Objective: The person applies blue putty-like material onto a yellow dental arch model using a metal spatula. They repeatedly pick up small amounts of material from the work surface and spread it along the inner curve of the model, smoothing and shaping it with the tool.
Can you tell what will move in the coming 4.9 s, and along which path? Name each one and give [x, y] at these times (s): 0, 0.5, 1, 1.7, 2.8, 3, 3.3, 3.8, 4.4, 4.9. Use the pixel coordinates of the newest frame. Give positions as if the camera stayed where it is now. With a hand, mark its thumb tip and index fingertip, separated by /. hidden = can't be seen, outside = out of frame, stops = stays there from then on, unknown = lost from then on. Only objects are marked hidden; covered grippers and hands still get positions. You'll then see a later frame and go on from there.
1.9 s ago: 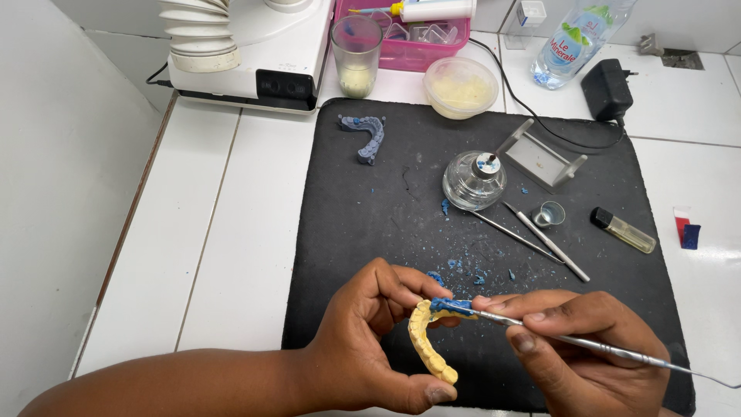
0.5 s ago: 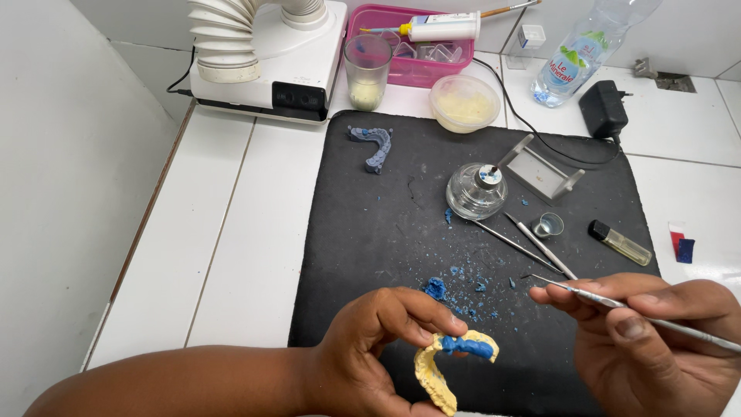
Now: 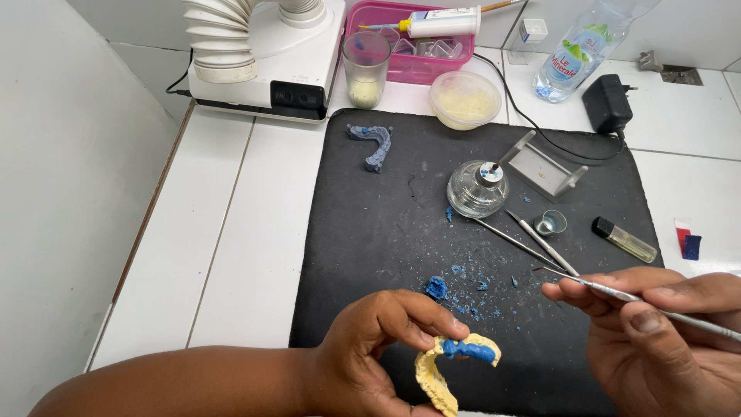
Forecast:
yellow dental arch model with blue wax: [435, 359] [437, 362] [409, 274] [414, 269] [424, 290] [428, 300] [430, 305] [430, 302] [433, 309] [434, 310]
double-ended metal wax spatula: [646, 305] [640, 290] [560, 247] [520, 272] [521, 308] [517, 302] [514, 297] [517, 283] [518, 273] [516, 272]
left hand: outside/[416, 347] outside/[420, 346] [425, 333]/[399, 265] [425, 313]/[407, 257] [432, 344]/[416, 275] [434, 358]/[421, 285] [435, 362]/[428, 290] [437, 358]/[428, 289] [438, 369]/[432, 296] [438, 370]/[432, 294]
right hand: [648, 308]/[662, 301] [588, 248]/[580, 242] [528, 265]/[537, 265] [477, 283]/[484, 281] [475, 311]/[481, 303] [470, 310]/[476, 302] [475, 304]/[477, 296] [485, 286]/[487, 281] [490, 275]/[487, 265] [493, 273]/[486, 264]

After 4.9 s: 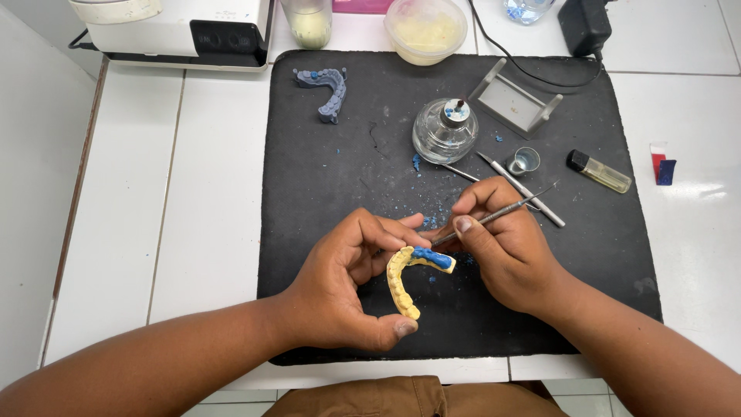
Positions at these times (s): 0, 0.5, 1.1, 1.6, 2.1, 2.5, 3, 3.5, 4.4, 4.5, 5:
yellow dental arch model with blue wax: [401, 266] [405, 269] [403, 269] [376, 241] [381, 238] [383, 241] [386, 240] [384, 239] [377, 223] stops
double-ended metal wax spatula: [489, 218] [484, 217] [486, 212] [564, 155] [578, 124] [563, 125] [560, 127] [561, 127] [558, 127] [559, 127] [555, 132]
left hand: [408, 328]/[398, 250] [410, 330]/[403, 252] [407, 331]/[401, 253] [389, 298]/[367, 226] [394, 291]/[374, 227] [394, 291]/[376, 230] [396, 288]/[382, 229] [394, 288]/[381, 229] [389, 267]/[373, 211] stops
right hand: [464, 221]/[457, 212] [466, 215]/[459, 208] [468, 214]/[462, 206] [540, 152]/[532, 153] [551, 111]/[543, 106] [537, 113]/[526, 105] [533, 113]/[521, 108] [532, 113]/[520, 106] [525, 116]/[520, 105] [525, 118]/[519, 107] [519, 121]/[515, 109]

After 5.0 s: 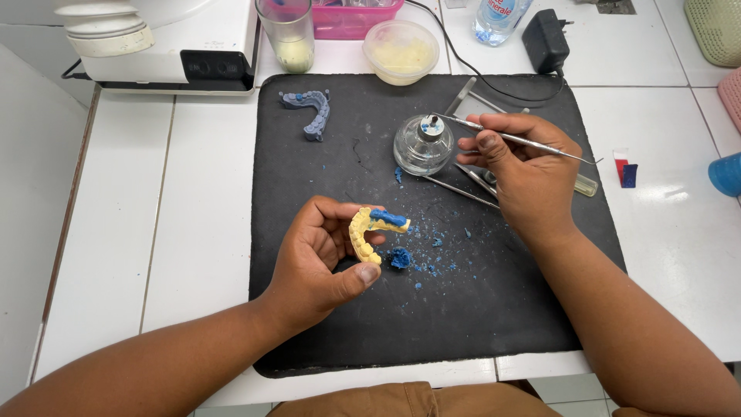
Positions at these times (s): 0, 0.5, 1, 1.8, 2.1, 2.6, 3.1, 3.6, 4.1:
yellow dental arch model with blue wax: [362, 226] [358, 223] [363, 229] [364, 230] [366, 233] [367, 235] [363, 233] [367, 251] [367, 252]
double-ended metal wax spatula: [516, 139] [516, 168] [476, 213] [503, 205] [541, 141] [522, 135] [517, 143] [496, 250] [504, 280]
left hand: [374, 266]/[360, 216] [365, 259]/[354, 212] [369, 263]/[362, 216] [370, 264]/[363, 218] [375, 273]/[365, 222] [377, 281]/[363, 226] [373, 273]/[359, 222] [383, 298]/[359, 234] [383, 300]/[361, 237]
right hand: [484, 131]/[480, 120] [486, 166]/[482, 159] [444, 229]/[438, 225] [471, 215]/[465, 209] [505, 132]/[506, 124] [487, 127]/[487, 119] [492, 138]/[488, 128] [465, 253]/[461, 236] [453, 272]/[452, 257]

